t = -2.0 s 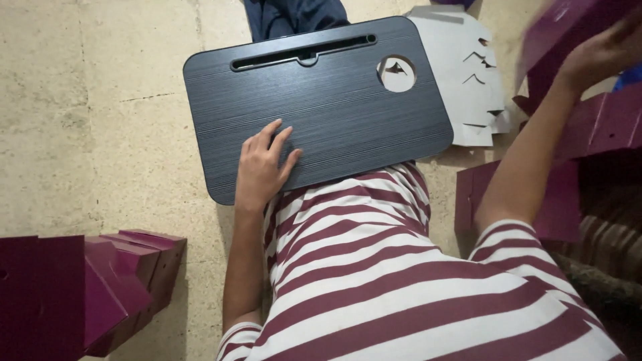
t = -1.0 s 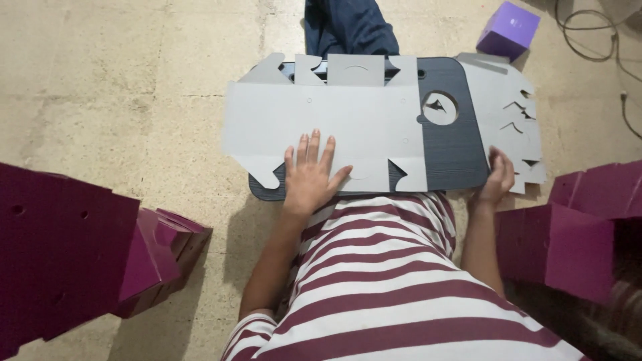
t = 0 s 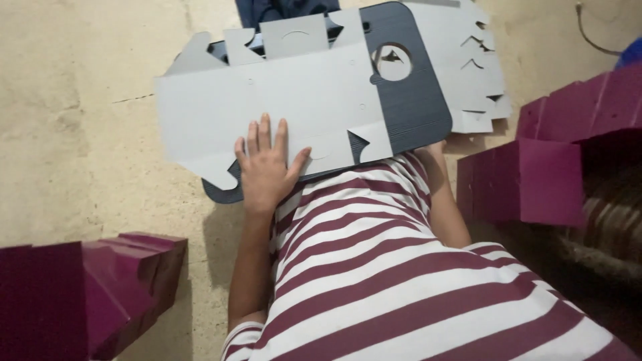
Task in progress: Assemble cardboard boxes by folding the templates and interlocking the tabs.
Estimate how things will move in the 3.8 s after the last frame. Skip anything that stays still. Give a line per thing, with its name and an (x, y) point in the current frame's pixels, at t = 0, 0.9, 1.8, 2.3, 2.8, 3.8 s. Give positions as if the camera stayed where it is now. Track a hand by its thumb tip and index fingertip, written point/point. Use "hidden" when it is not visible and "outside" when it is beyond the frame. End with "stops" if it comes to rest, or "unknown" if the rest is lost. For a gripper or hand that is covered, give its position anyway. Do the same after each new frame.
magenta and grey cardboard box template: (276, 100) (281, 102) (284, 106) (281, 111) (281, 113) (285, 108)
stack of flat grey box templates: (463, 68) (480, 77) (481, 75) (473, 69) stops
left hand: (312, 150)/(284, 121) (319, 155)/(292, 127) (320, 157)/(293, 129) (319, 161)/(292, 131) (326, 109)/(315, 54) (334, 104)/(323, 65)
right hand: (465, 129)/(454, 127) (474, 124)/(475, 124) (475, 120)/(489, 127) (492, 103)/(492, 108) (405, 100)/(400, 98) (386, 101)/(387, 101)

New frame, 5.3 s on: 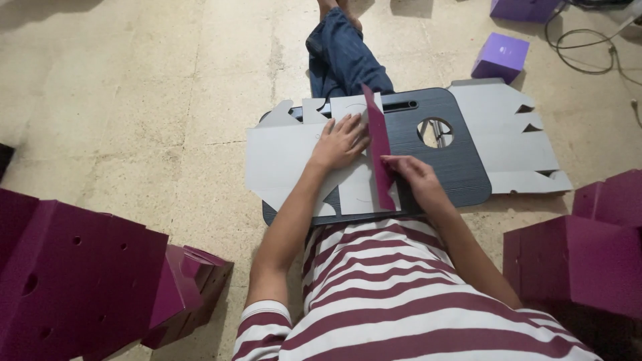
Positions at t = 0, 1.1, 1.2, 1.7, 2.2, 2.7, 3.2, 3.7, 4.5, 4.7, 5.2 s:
left hand: (371, 142)/(367, 123) (378, 153)/(374, 127) (378, 153)/(374, 125) (378, 154)/(374, 126) (381, 153)/(381, 127) (380, 151)/(381, 135) (381, 151)/(382, 135) (381, 155)/(383, 136) (381, 153)/(380, 131) (381, 154)/(381, 131) (382, 152)/(379, 125)
right hand: (398, 168)/(383, 164) (388, 172)/(392, 171) (388, 171)/(393, 171) (390, 145)/(393, 148) (383, 119)/(387, 120) (387, 125)/(391, 131) (397, 178)/(401, 179) (398, 175)/(402, 175) (391, 161)/(390, 157) (388, 158)/(384, 145) (420, 147)/(419, 141)

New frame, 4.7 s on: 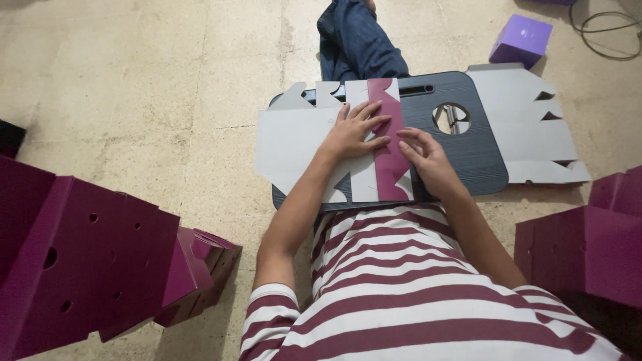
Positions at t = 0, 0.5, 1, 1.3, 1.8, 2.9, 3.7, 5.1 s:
magenta and grey cardboard box template: (334, 141) (334, 140) (344, 140) (350, 138) stops
left hand: (392, 141)/(392, 117) (392, 138)/(391, 111) (396, 136)/(399, 100) (397, 143)/(407, 104) (363, 129)/(416, 113) (354, 128)/(350, 110) (382, 126)/(377, 106) (383, 130)/(379, 105)
right hand: (399, 144)/(396, 131) (433, 134)/(432, 128) (406, 149)/(407, 120) (399, 158)/(409, 121) (394, 159)/(410, 119) (377, 171)/(373, 148) (378, 172)/(379, 167) (371, 178)/(375, 179)

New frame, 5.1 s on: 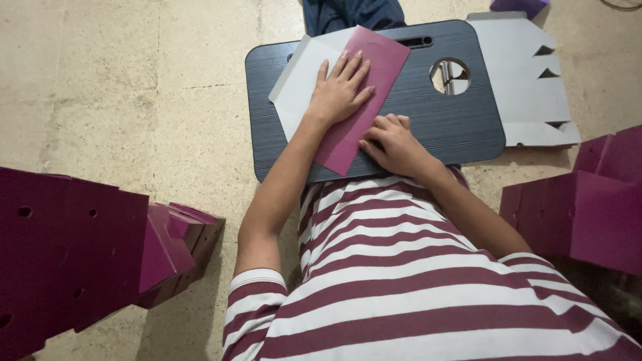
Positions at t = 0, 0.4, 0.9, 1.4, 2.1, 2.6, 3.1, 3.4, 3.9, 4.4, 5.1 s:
magenta and grey cardboard box template: (340, 98) (340, 97) (340, 98) (337, 97) (355, 96) (369, 106) (371, 101) (364, 96) (362, 100) (364, 99) (380, 79)
left hand: (374, 89)/(369, 60) (373, 89)/(369, 61) (373, 90)/(369, 61) (368, 76)/(357, 51) (350, 57)/(355, 68) (400, 117)/(403, 71) (387, 96)/(386, 52) (399, 110)/(400, 65) (396, 107)/(402, 97) (293, 53)/(269, 47) (291, 38)/(305, 38)
right hand: (360, 144)/(364, 145) (367, 124)/(376, 125) (389, 76)/(397, 79) (409, 60)/(412, 63) (405, 61)/(412, 65) (431, 52)/(414, 80) (408, 71)/(403, 64) (403, 82)/(401, 64) (460, 33)/(457, 20) (424, 55)/(423, 32) (466, 25)/(466, 24)

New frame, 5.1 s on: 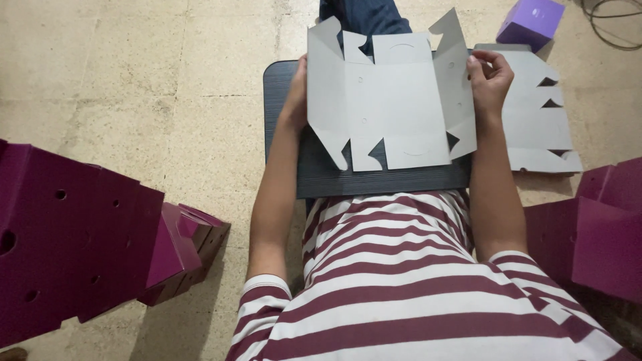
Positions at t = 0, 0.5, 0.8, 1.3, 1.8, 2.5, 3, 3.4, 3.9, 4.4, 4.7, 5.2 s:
magenta and grey cardboard box template: (389, 100) (409, 98) (406, 104) (424, 121) (417, 120) (416, 123) (422, 127) (423, 127) (425, 127) (424, 131) (423, 132) (420, 127)
left hand: (309, 58)/(322, 59) (363, 94)/(353, 71) (368, 101)/(361, 82) (370, 100)/(372, 92) (359, 88)/(348, 90) (355, 90)/(346, 91) (357, 92)/(348, 91) (358, 90)/(347, 91) (359, 88)/(350, 90) (359, 103)/(351, 97) (358, 117)/(351, 108) (359, 136)/(352, 129)
right hand: (472, 56)/(472, 55) (472, 57)/(480, 53) (511, 56)/(511, 56) (373, 168)/(378, 135) (372, 167)/(371, 132) (368, 174)/(369, 139) (369, 175)/(371, 142) (370, 175)/(370, 141) (370, 176)/(372, 141) (369, 178)/(371, 143) (368, 178)/(370, 143) (364, 175)/(369, 142)

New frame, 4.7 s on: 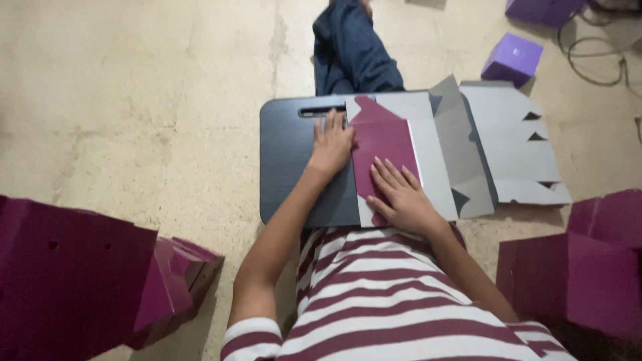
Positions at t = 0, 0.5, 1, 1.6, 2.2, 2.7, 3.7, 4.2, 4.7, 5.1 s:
magenta and grey cardboard box template: (419, 157) (416, 154) (417, 152) (416, 146) (405, 144) (385, 140) (403, 152) (405, 146) stops
left hand: (357, 143)/(350, 135) (358, 161)/(351, 154) (361, 185)/(354, 180) (384, 205)/(367, 176) (390, 212)/(356, 152) (355, 164)/(323, 145) (344, 157)/(344, 149) (366, 170)/(373, 183) (364, 165)/(371, 182) (357, 164)/(373, 183)
right hand: (367, 202)/(369, 168) (363, 199)/(368, 167) (365, 196)/(367, 164) (411, 153)/(409, 140) (415, 139)/(395, 133) (380, 173)/(370, 164) (371, 169)/(370, 197) (384, 161)/(376, 187) (380, 158)/(372, 183) (379, 157)/(374, 185)

